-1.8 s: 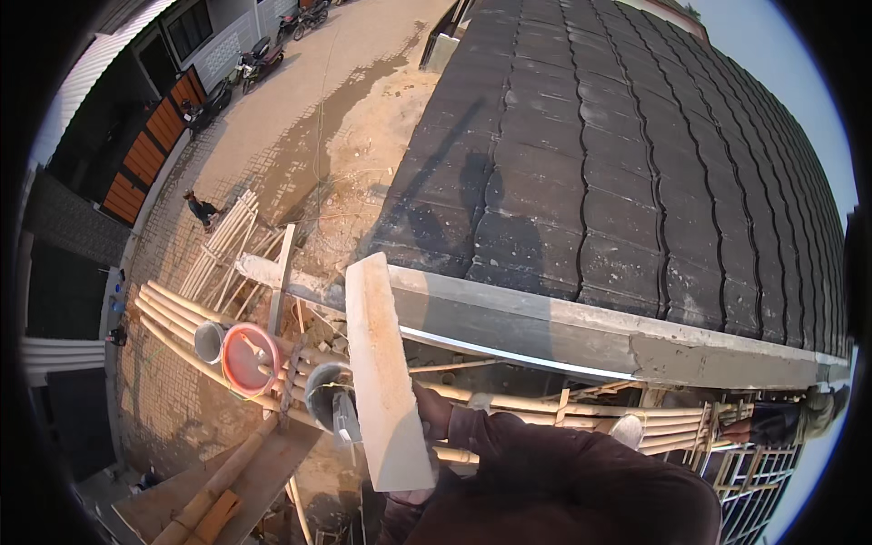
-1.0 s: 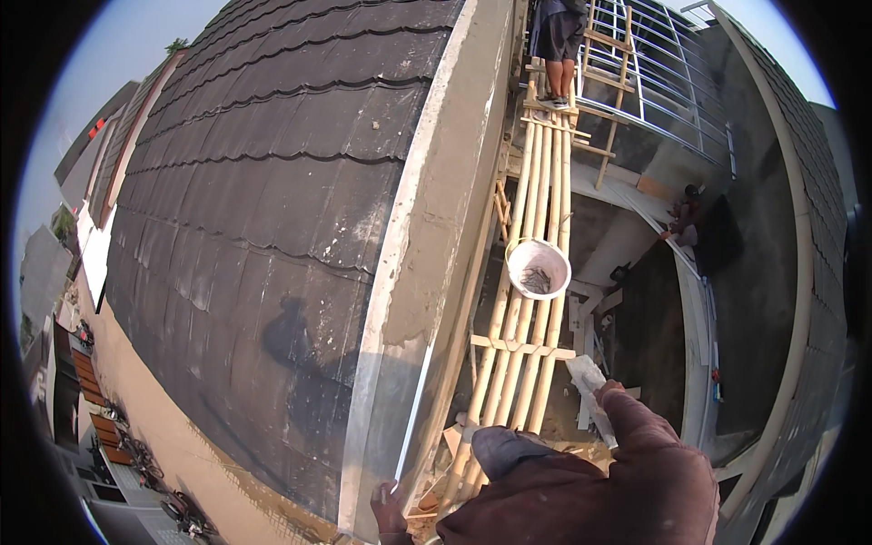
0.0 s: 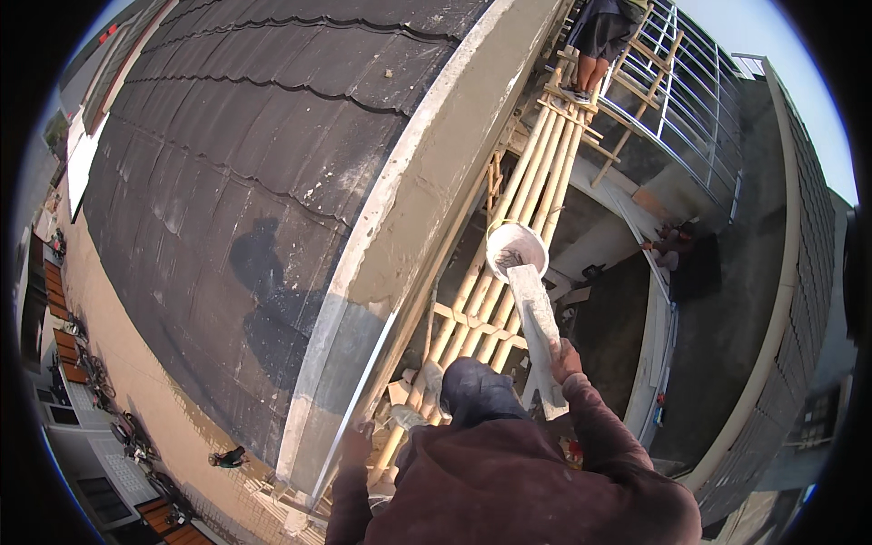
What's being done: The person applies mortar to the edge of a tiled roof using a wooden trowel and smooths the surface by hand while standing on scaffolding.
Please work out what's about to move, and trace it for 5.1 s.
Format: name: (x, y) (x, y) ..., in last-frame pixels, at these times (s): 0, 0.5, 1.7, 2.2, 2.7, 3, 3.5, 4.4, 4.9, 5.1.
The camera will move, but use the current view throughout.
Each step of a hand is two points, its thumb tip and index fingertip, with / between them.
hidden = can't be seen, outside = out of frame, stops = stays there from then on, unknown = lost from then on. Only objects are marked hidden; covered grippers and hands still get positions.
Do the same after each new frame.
long wooden plastering trowel: (540, 338) (492, 159) (456, 159) (440, 187) (399, 258) (433, 206) (391, 271) (441, 180) (396, 269) (396, 271)
left hand: (372, 423)/(367, 420) (402, 483)/(393, 470) (416, 468)/(418, 468) (403, 467)/(403, 465) (421, 480)/(422, 479) (420, 478)/(419, 476) (421, 484)/(418, 481) (433, 481)/(434, 481) (428, 491)/(431, 490) (432, 494)/(436, 493)
right hand: (550, 341)/(558, 338) (501, 162)/(508, 153) (468, 157)/(474, 149) (449, 192)/(454, 178) (416, 270)/(419, 254) (441, 215)/(445, 201) (412, 286)/(409, 264) (449, 181)/(453, 175) (405, 280)/(408, 262) (413, 281)/(414, 262)

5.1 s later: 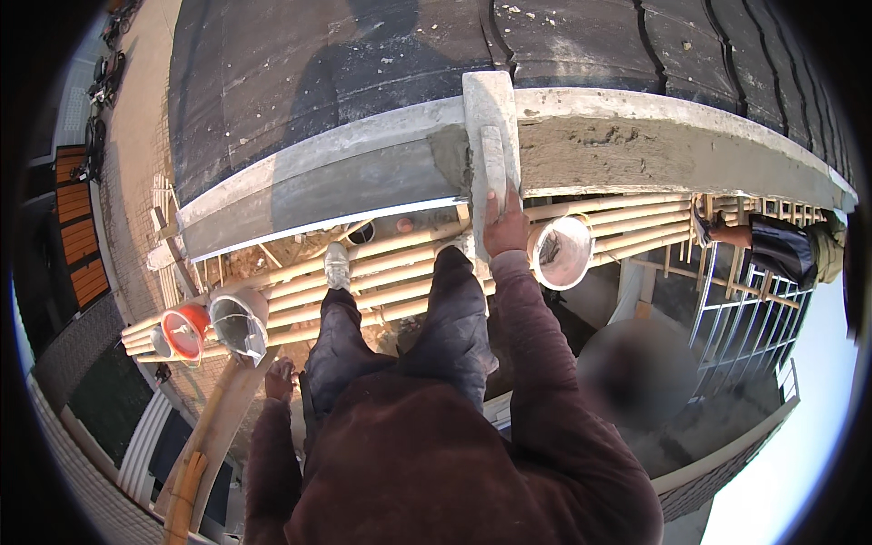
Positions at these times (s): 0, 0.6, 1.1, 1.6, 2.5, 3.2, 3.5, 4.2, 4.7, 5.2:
long wooden plastering trowel: (493, 163) (485, 159) (486, 164) (512, 165) (544, 178) (534, 170) (467, 184) (682, 182) (689, 188) (559, 170)
left hand: (287, 360)/(290, 359) (283, 349)/(287, 350) (292, 355)/(293, 352) (280, 348)/(284, 348) (286, 336)/(292, 334) (288, 339)/(292, 338) (290, 349)/(288, 341) (316, 291)/(320, 291) (318, 283)/(317, 280) (311, 298)/(315, 297)
right hand: (498, 193)/(516, 177) (488, 188)/(506, 170) (483, 187)/(499, 172) (508, 195)/(529, 178) (556, 210)/(573, 194) (525, 196)/(546, 189) (471, 231)/(492, 213) (690, 195)/(691, 196) (695, 205)/(696, 205) (566, 209)/(580, 194)

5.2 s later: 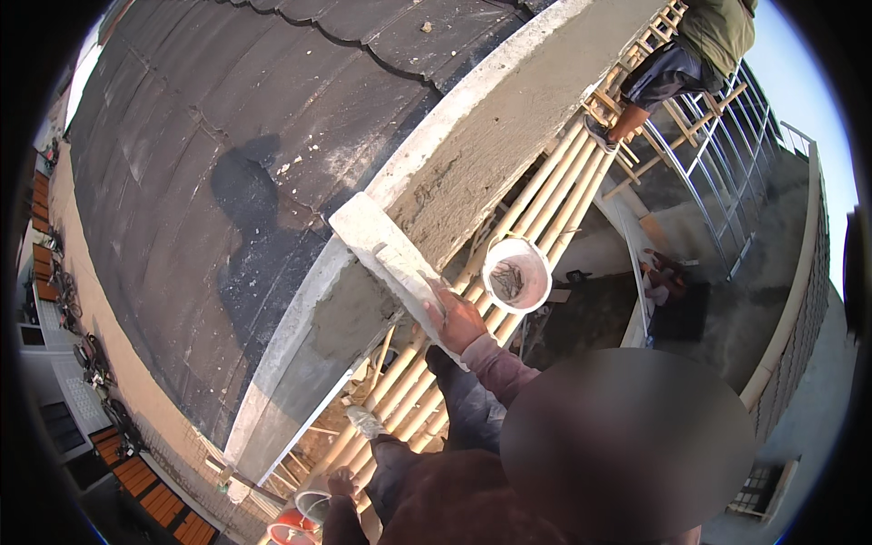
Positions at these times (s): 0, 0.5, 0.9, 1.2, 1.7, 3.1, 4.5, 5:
long wooden plastering trowel: (402, 274) (431, 238) (384, 299) (461, 233) (383, 307) (355, 320) (339, 353) (376, 315)
left hand: (347, 468)/(351, 465) (349, 479)/(351, 475) (342, 488)/(342, 486) (347, 482)/(347, 481) (346, 485)/(345, 483) (353, 500)/(354, 497) (345, 505)/(349, 505) (352, 500)/(357, 501)
right hand: (432, 298)/(437, 271) (446, 261)/(457, 242) (410, 332)/(416, 305) (474, 254)/(482, 239) (406, 339)/(411, 313) (383, 347)/(386, 321) (368, 383)/(369, 358) (402, 348)/(405, 319)

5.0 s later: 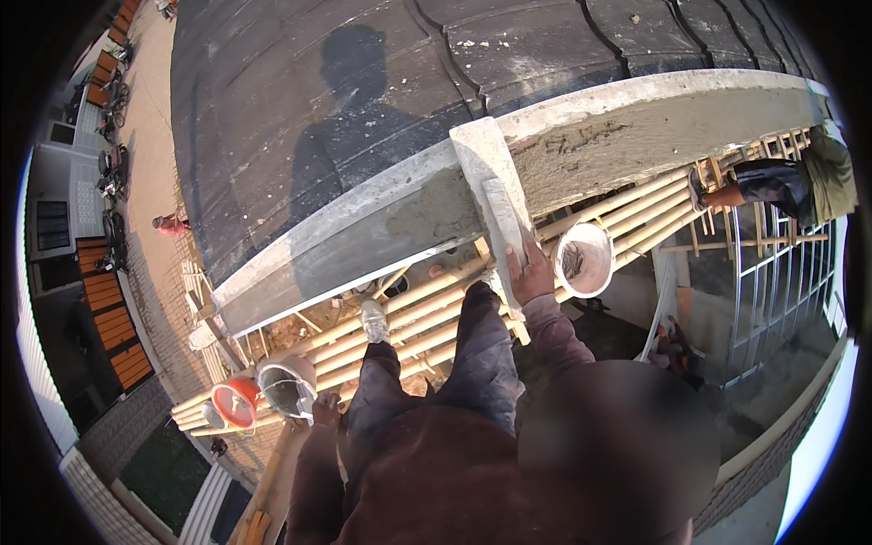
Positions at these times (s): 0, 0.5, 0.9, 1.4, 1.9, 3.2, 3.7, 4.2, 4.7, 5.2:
long wooden plastering trowel: (500, 208) (515, 224) (457, 247) (629, 223) (611, 263) (481, 214) (448, 229) (450, 245) (457, 236) (549, 196)
left hand: (333, 392)/(337, 395) (337, 394)/(338, 391) (341, 366)/(341, 363) (440, 272)/(436, 264) (531, 205)/(528, 196) (354, 364)/(348, 363) (321, 388)/(314, 388) (319, 376)/(314, 375) (326, 379)/(318, 380) (329, 379)/(318, 379)
right hand: (509, 251)/(522, 227) (537, 268)/(547, 241) (480, 287)/(488, 256) (628, 259)/(642, 245) (612, 303)/(625, 290) (490, 250)/(507, 230) (456, 269)/(472, 247) (469, 290)/(477, 261) (477, 286)/(485, 251) (558, 236)/(573, 212)

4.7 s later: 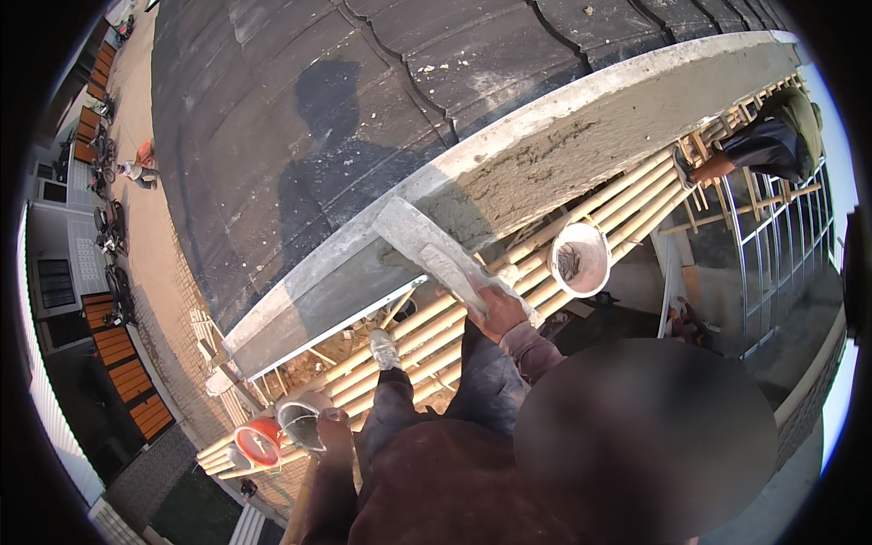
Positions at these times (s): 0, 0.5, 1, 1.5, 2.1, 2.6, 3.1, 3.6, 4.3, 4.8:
long wooden plastering trowel: (444, 260) (528, 207) (491, 249) (674, 130) (652, 141) (668, 122) (622, 154) (580, 174) (655, 132) (517, 208)
left hand: (341, 411)/(334, 412) (345, 411)/(334, 412) (343, 393)/(339, 395) (364, 360)/(361, 360) (369, 359)/(364, 358) (363, 354)/(360, 358) (368, 367)/(366, 367) (360, 350)/(357, 349) (370, 358)/(368, 360) (350, 397)/(347, 395)
right hand: (470, 305)/(473, 271) (542, 245)/(554, 218) (502, 281)/(504, 249) (679, 157)/(688, 148) (655, 161)/(662, 157) (675, 139)/(683, 135) (627, 163)/(637, 157) (584, 211)/(595, 192) (664, 142)/(671, 140) (530, 249)/(542, 222)

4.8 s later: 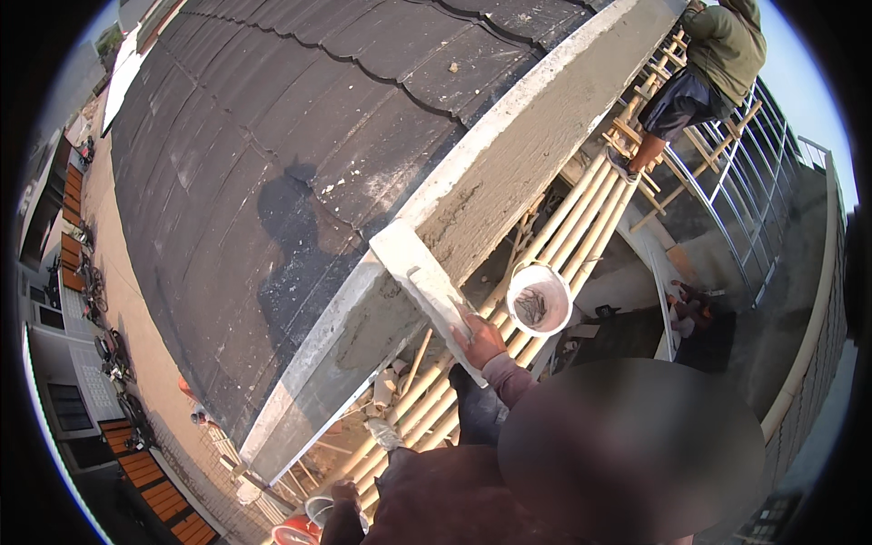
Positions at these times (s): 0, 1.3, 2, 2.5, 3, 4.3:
long wooden plastering trowel: (432, 296) (358, 380) (430, 303) (471, 274) (571, 119) (602, 96)
left hand: (357, 481)/(354, 479) (338, 513)/(338, 509) (335, 492)/(337, 493) (353, 402)/(350, 399) (412, 367)/(408, 365) (462, 370)/(454, 368)
right hand: (453, 328)/(459, 300) (377, 412)/(380, 388) (442, 338)/(453, 315) (481, 312)/(490, 284) (584, 135)/(592, 125) (601, 106)/(608, 101)

